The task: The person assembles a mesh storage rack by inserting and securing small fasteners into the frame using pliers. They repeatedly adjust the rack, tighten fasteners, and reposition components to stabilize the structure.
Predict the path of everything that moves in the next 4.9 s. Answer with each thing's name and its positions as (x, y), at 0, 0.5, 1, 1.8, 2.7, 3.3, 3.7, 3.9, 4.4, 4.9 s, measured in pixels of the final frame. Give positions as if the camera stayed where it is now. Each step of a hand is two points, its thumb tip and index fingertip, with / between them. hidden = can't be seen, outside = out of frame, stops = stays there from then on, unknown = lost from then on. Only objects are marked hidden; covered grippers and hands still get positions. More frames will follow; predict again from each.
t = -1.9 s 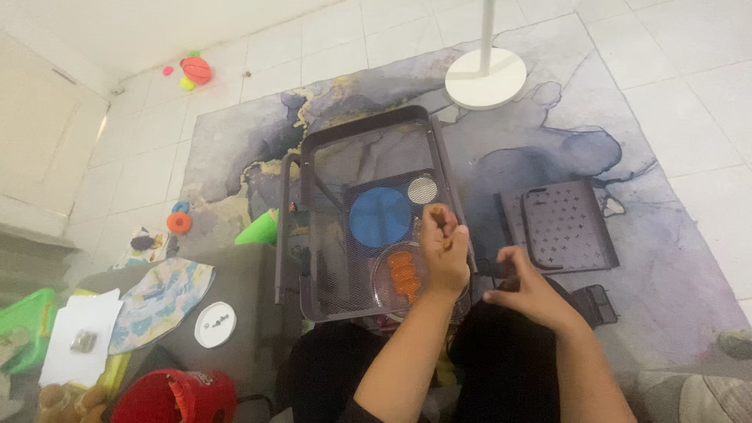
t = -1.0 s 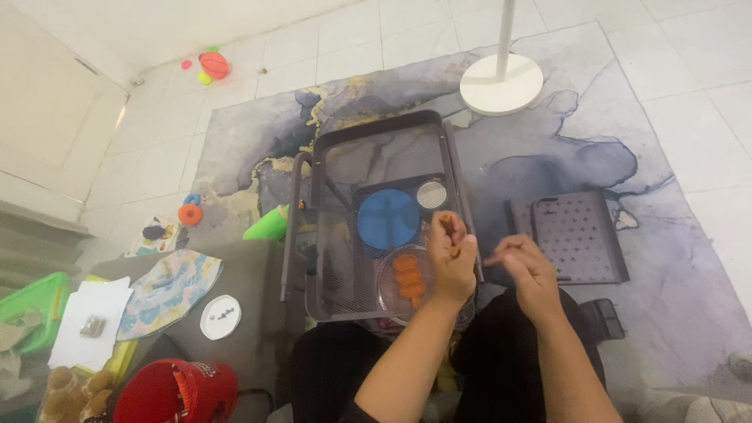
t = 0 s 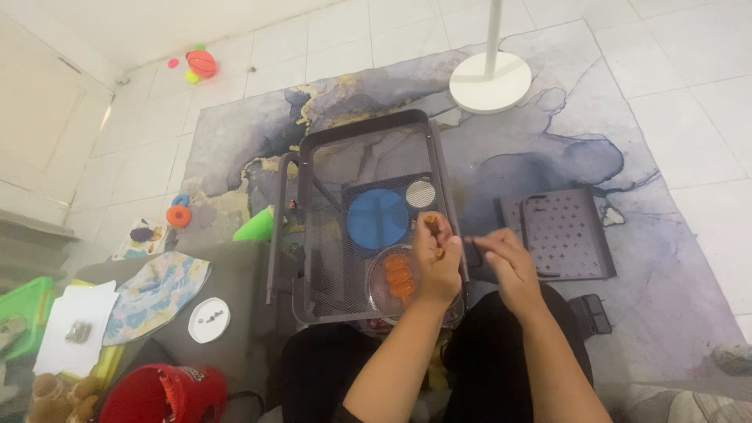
black hex key: (478, 250) (483, 275) (477, 240) (478, 277) (475, 261) (476, 273) (477, 242) (477, 248) (486, 278) (481, 253)
right hand: (489, 257)/(475, 243) (484, 292)/(497, 285) (487, 248)/(480, 232) (482, 278)/(496, 278) (490, 261)/(477, 259) (482, 274)/(487, 273) (486, 244)/(478, 233) (489, 250)/(475, 238) (496, 290)/(490, 299) (491, 252)/(482, 253)

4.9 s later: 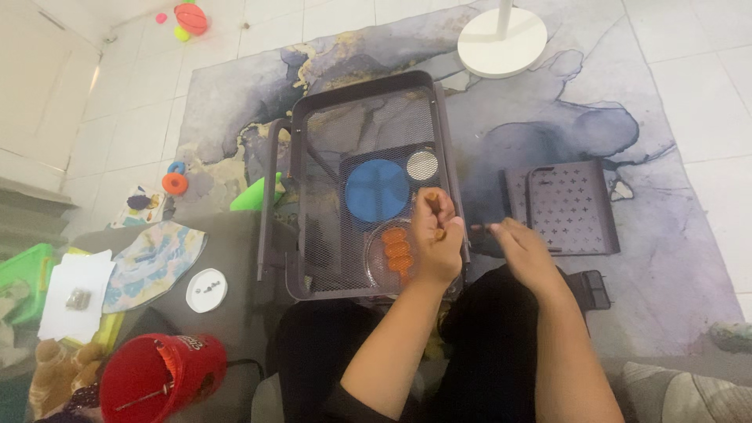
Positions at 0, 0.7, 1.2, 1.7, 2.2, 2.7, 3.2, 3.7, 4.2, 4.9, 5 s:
orange-handled pliers: (437, 214) (418, 206) (398, 248) (375, 269) (354, 286) (275, 332) (290, 346) (282, 333) (288, 337) (349, 251) (365, 230)
black hex key: (483, 229) (480, 216) (486, 217) (464, 298) (435, 306) (380, 323) hidden hidden hidden hidden hidden
small metal nut: hidden hidden (433, 262) (417, 286) (394, 303) (349, 321) (242, 303) (241, 271) hidden hidden hidden
left hand: (456, 223)/(447, 209) (439, 211)/(426, 199) (380, 228)/(369, 220) (341, 251)/(338, 241) (323, 269)/(320, 259) (237, 338)/(241, 307) (259, 351)/(267, 338) (263, 335)/(269, 324) (263, 336)/(271, 318) (402, 297)/(407, 290) (413, 263)/(421, 258)
right hand: (494, 228)/(484, 229) (486, 226)/(473, 214) (495, 224)/(481, 222) (444, 294)/(444, 281) (408, 304)/(401, 292) (359, 325)/(350, 316) (241, 303)/(240, 296) (243, 276)/(244, 269) (235, 342)/(235, 335) (523, 230)/(524, 218) (505, 243)/(508, 224)

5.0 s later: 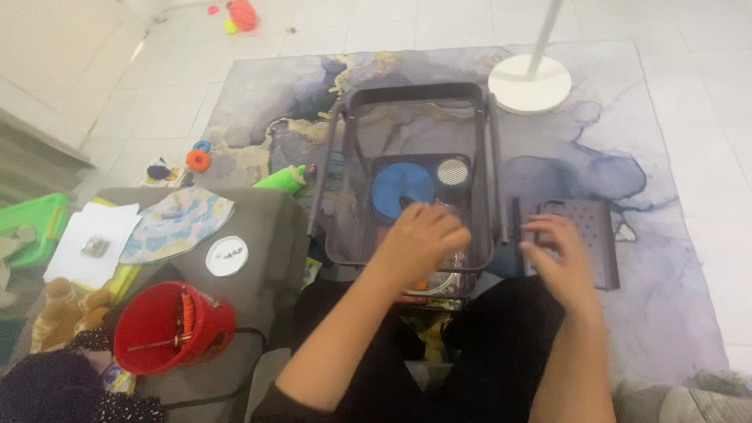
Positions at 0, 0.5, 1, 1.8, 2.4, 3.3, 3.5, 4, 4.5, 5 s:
orange-handled pliers: (410, 208) (424, 202) (423, 200) (427, 208) stops
left hand: (448, 245)/(459, 239) (453, 235)/(462, 232) (469, 254)/(464, 219) (493, 263)/(480, 237) stops
right hand: (525, 247)/(530, 230) (504, 247)/(506, 228) (503, 245)/(503, 229) (510, 229)/(513, 208) (524, 251)/(515, 247) (508, 248)/(504, 243) (515, 241)/(506, 227) (517, 243)/(513, 228) (508, 267)/(510, 237) (504, 256)/(509, 253)

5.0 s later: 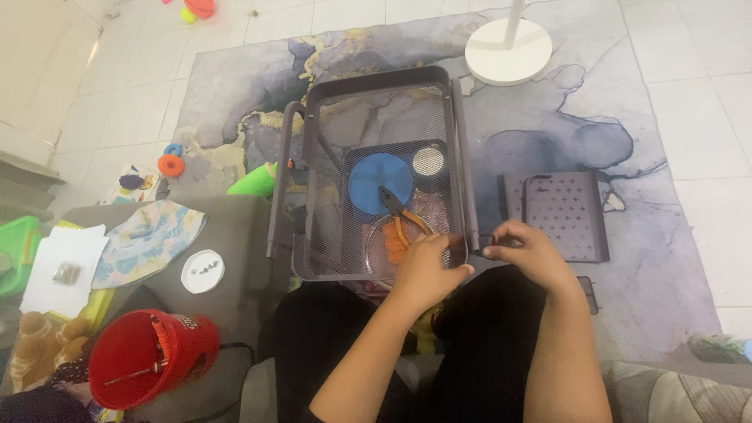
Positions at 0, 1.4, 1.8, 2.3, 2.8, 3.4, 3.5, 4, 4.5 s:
black hex key: (486, 241) (492, 242) (494, 236) (496, 225) (520, 231) (343, 305) (327, 315) (321, 328) (319, 326)
small silver bolt: hidden (482, 237) (481, 238) (486, 236) (506, 235) (323, 311) (265, 305) (215, 267) hidden
left hand: (471, 270)/(458, 242) (471, 273)/(457, 241) (470, 271)/(458, 240) (473, 269)/(458, 240) (443, 291)/(431, 258) (305, 323)/(304, 318) (264, 309)/(263, 305) (219, 263)/(212, 259) (230, 266)/(210, 264)
right hand: (488, 252)/(493, 248) (489, 257)/(486, 238) (494, 243)/(494, 234) (491, 235)/(491, 222) (518, 240)/(518, 224) (341, 319)/(335, 303) (320, 327)/(315, 313) (318, 339)/(313, 328) (313, 331)/(307, 328)

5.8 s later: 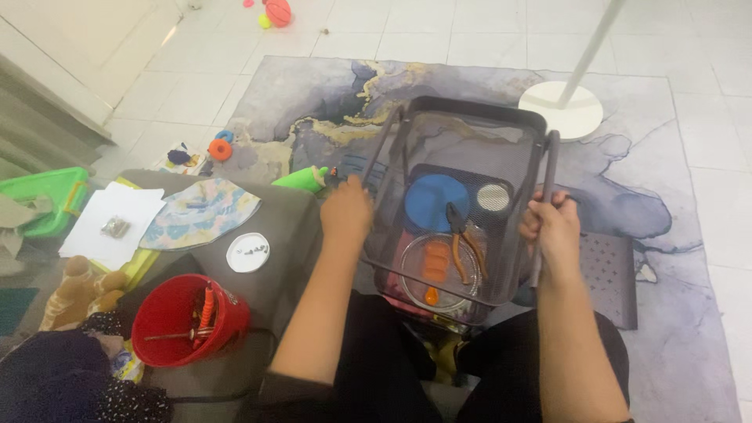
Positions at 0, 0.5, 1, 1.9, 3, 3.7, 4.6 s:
gray mesh storage rack: (456, 206) (457, 201) (455, 193) (460, 188) (451, 194) (485, 212) (469, 215)
black hex key: (552, 200) (543, 218) (547, 187) (580, 180) (575, 168) (514, 282) (591, 151)
left hand: (367, 192)/(354, 188) (361, 160)/(354, 150) (359, 157)/(351, 143) (407, 164)/(391, 137) (474, 245)/(463, 241) (394, 216)/(374, 191) (451, 262)/(428, 219)
right hand: (534, 204)/(557, 199) (511, 212)/(532, 214) (519, 185)/(536, 184) (549, 181)/(573, 166) (552, 173)/(562, 178) (490, 277)/(503, 283) (575, 159)/(579, 162)

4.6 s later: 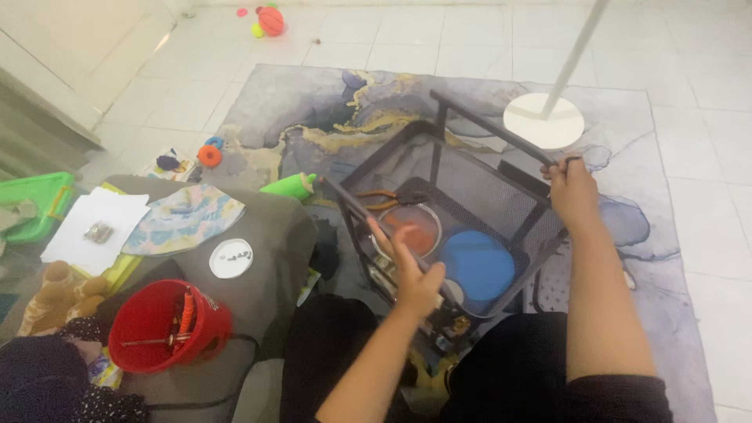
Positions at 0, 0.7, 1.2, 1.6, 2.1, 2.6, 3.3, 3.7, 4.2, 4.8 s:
black hex key: (571, 160) (575, 243) (581, 250) (387, 303) (360, 283) (367, 280) (372, 272) (370, 268) (369, 271) (375, 266)
left hand: (435, 267)/(413, 225) (371, 232)/(363, 187) (372, 210)/(365, 186) (389, 311)/(398, 301) (356, 275)/(361, 276) (359, 268)/(363, 273) (365, 268)/(364, 270) stops
right hand: (556, 167)/(560, 170) (552, 243)/(562, 251) (562, 252)/(565, 253) (392, 310)/(375, 292) (395, 311)/(404, 295) (391, 308)/(403, 295) (391, 303)/(405, 293) (389, 302)/(402, 293) (393, 306)/(405, 294) (392, 312)/(397, 282)

